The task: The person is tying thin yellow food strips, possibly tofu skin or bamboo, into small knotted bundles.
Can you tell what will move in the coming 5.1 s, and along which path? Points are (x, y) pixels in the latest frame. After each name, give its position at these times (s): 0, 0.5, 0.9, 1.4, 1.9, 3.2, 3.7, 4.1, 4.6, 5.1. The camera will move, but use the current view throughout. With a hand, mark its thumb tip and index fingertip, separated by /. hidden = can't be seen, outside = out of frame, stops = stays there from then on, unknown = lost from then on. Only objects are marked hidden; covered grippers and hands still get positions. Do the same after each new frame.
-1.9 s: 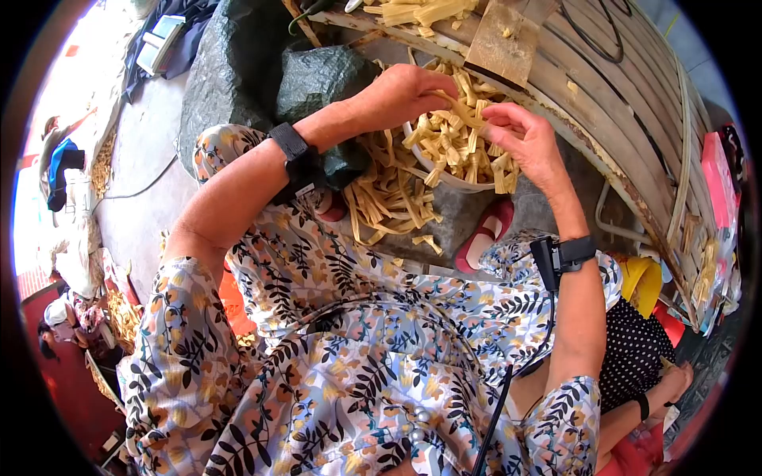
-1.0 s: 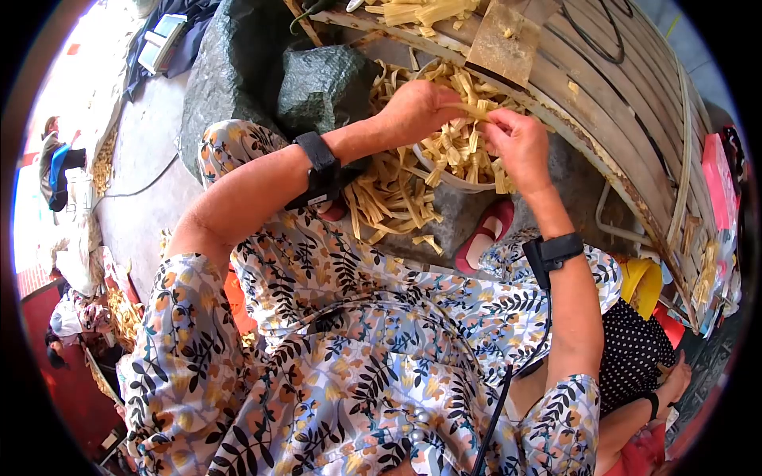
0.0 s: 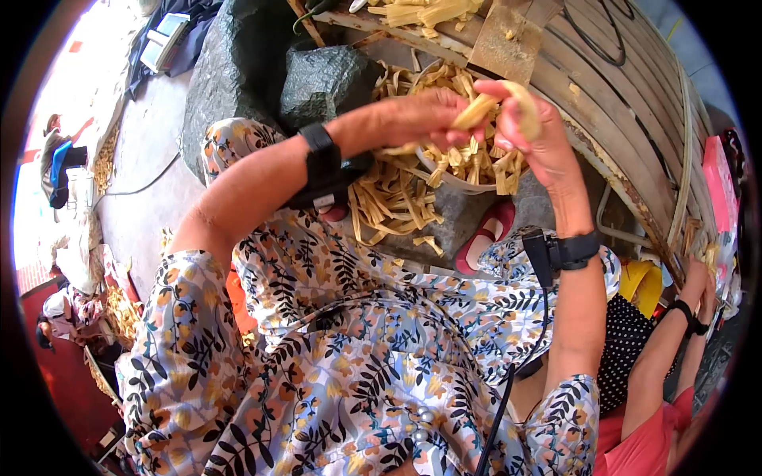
long yellow tofu skin strip: (486, 105) (492, 106) (489, 108) (499, 98) (501, 101) (524, 45) (530, 26) (537, 11) (533, 9) (509, 32)
left hand: (481, 120)/(481, 140) (477, 101)/(484, 112) (484, 107)/(471, 107) (476, 90)/(480, 109) (476, 106)/(476, 117) (491, 40)/(486, 62) (507, 15)/(501, 35) (513, 3)/(509, 7) (512, 1)/(506, 2) (500, 34)/(506, 46)
right hand: (507, 113)/(485, 94) (486, 101)/(492, 86) (471, 111)/(472, 114) (535, 88)/(531, 84) (480, 100)/(475, 96) (548, 33)/(517, 37) (548, 29)/(537, 23) (561, 15)/(556, 20) (552, 15)/(548, 22) (555, 70)/(538, 86)

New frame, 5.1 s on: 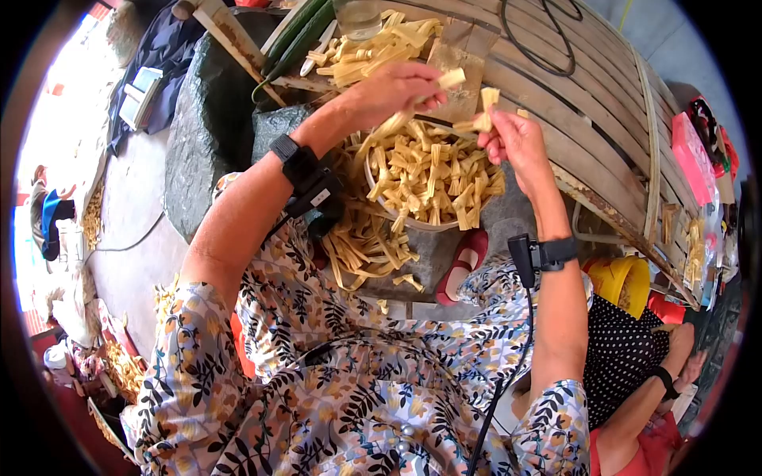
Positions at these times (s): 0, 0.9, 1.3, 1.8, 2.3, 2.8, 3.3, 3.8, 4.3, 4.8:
long yellow tofu skin strip: (445, 82) (458, 151) (450, 136) (451, 135) (454, 132) (470, 128) (457, 132) (467, 77) (468, 51) (442, 49)
left hand: (436, 87)/(444, 96) (446, 151)/(444, 139) (447, 138)/(462, 164) (440, 118)/(444, 124) (444, 115)/(446, 128) (436, 131)/(441, 151) (428, 132)/(428, 154) (438, 66)/(432, 83) (442, 45)/(438, 55) (430, 51)/(430, 57)
right hand: (492, 110)/(479, 127) (465, 147)/(460, 157) (449, 131)/(439, 109) (442, 132)/(439, 132) (474, 119)/(472, 111) (450, 132)/(445, 123) (474, 117)/(464, 119) (488, 73)/(487, 73) (494, 53)/(493, 53) (495, 71)/(493, 72)

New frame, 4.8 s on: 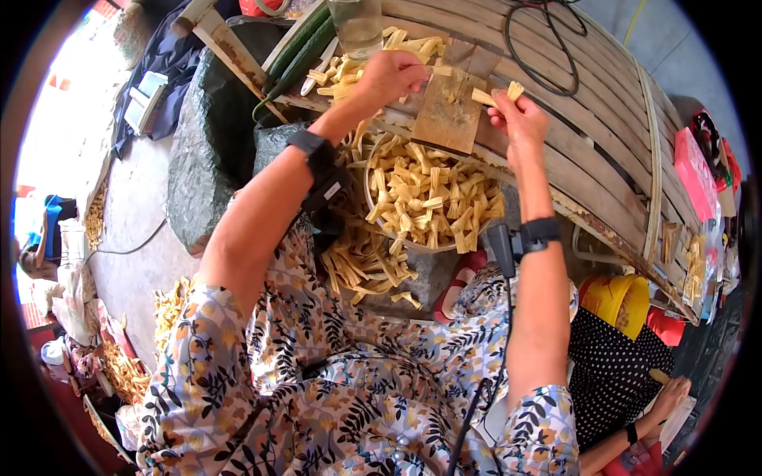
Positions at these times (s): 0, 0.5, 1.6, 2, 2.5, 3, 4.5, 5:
long yellow tofu skin strip: (441, 71) (466, 178) (461, 157) (443, 163) (455, 157) (463, 143) (445, 141) (509, 52)
left hand: (429, 74)/(429, 80) (465, 186)/(462, 170) (442, 165)/(438, 179) (441, 161)/(449, 178) (448, 160)/(436, 158) (442, 144)/(451, 163) (422, 149)/(425, 162) (462, 17)/(468, 29)
right hand: (493, 94)/(491, 95) (468, 144)/(465, 154) (458, 170)/(448, 150) (430, 171)/(431, 145) (441, 159)/(440, 163) (492, 126)/(487, 120) (469, 135)/(468, 129) (552, 82)/(545, 67)

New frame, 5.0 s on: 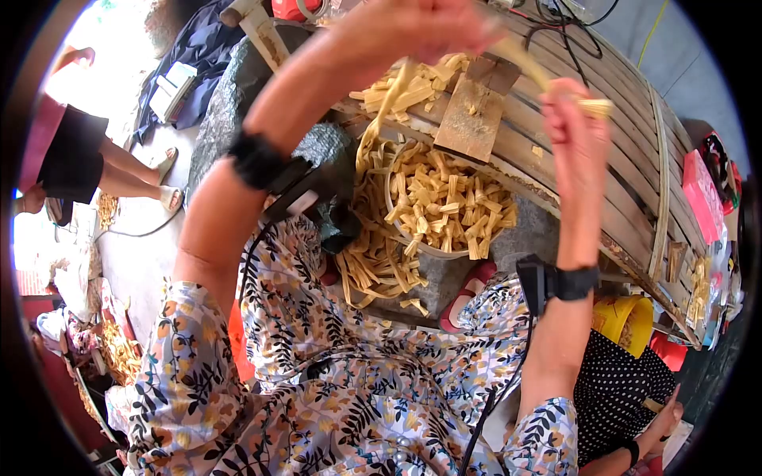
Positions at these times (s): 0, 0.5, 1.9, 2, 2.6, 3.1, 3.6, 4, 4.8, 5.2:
long yellow tofu skin strip: (524, 62) (483, 79) (480, 186) (480, 187) (471, 179) (475, 157) (464, 151) (484, 152) (479, 154) (485, 115)
left hand: (484, 29)/(490, 40) (451, 71)/(449, 76) (452, 156)/(453, 155) (450, 157)/(453, 150) (471, 187)/(473, 198) (456, 148)/(464, 154) (462, 152)/(459, 165) (461, 161)/(467, 175) (451, 155)/(447, 171) (455, 115)/(454, 125)
right hand: (562, 90)/(557, 78) (513, 88)/(513, 85) (470, 195)/(464, 208) (473, 190)/(465, 204) (463, 169)/(461, 167) (469, 153)/(468, 134) (475, 156)/(476, 151) (503, 146)/(498, 142) (496, 139)/(489, 149) (518, 108)/(505, 114)

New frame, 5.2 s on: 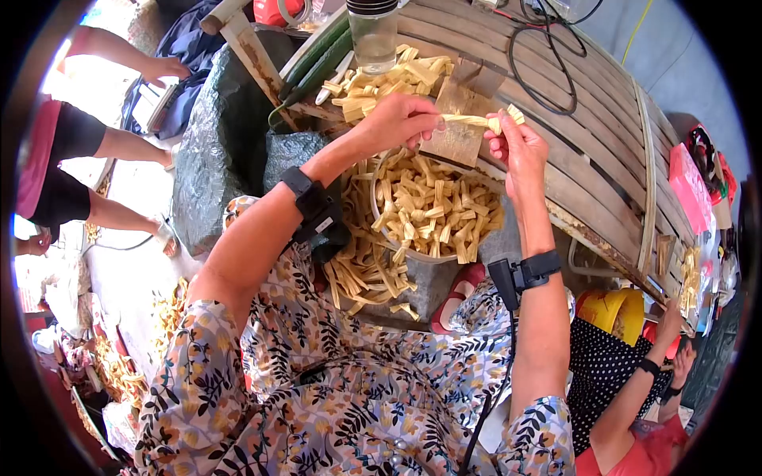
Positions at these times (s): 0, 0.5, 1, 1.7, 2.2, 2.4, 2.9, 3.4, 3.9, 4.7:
long yellow tofu skin strip: (470, 120) (480, 87) (452, 98) (457, 174) (465, 198) (464, 189) (470, 177) (440, 189) (455, 166) (457, 166)
left hand: (440, 122)/(439, 131) (455, 81)/(454, 87) (443, 103)/(443, 108) (439, 182)/(441, 183) (433, 203)/(434, 198) (435, 191)/(429, 195) (453, 166)/(447, 192) (448, 192)/(451, 215) (449, 170)/(443, 185) (437, 176)/(443, 193)
right hand: (503, 113)/(490, 119) (511, 90)/(500, 91) (506, 115)/(499, 127) (473, 170)/(468, 167) (482, 182)/(478, 181) (481, 186)/(475, 184) (493, 192)/(450, 181) (430, 198)/(424, 178) (444, 175)/(445, 173) (457, 172)/(450, 164)

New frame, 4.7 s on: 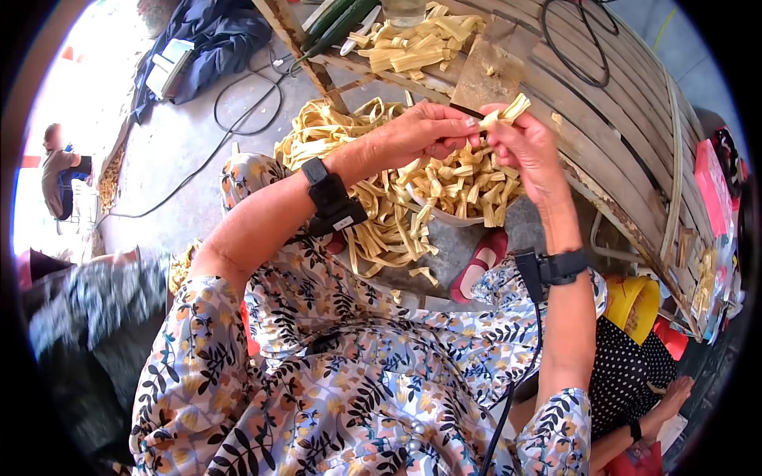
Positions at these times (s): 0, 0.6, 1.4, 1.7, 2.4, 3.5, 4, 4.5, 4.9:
long yellow tofu skin strip: (494, 118) (495, 103) (502, 47) (482, 65) hidden (485, 142) (475, 134) (477, 126) (504, 116)
left hand: (473, 126)/(478, 146) (465, 104)/(461, 117) (478, 42)/(475, 47) (467, 70)/(473, 84) (478, 184)/(486, 172) (471, 133)/(471, 163) (470, 137)/(478, 150) (476, 138)/(466, 113) (481, 121)/(484, 135)
right hand: (495, 124)/(486, 117) (525, 93)/(519, 99) (528, 55)/(526, 63) (525, 94)/(521, 108) (490, 160)/(490, 175) (478, 132)/(466, 129) (463, 136)/(464, 119) (473, 137)/(472, 129) (533, 101)/(525, 100)

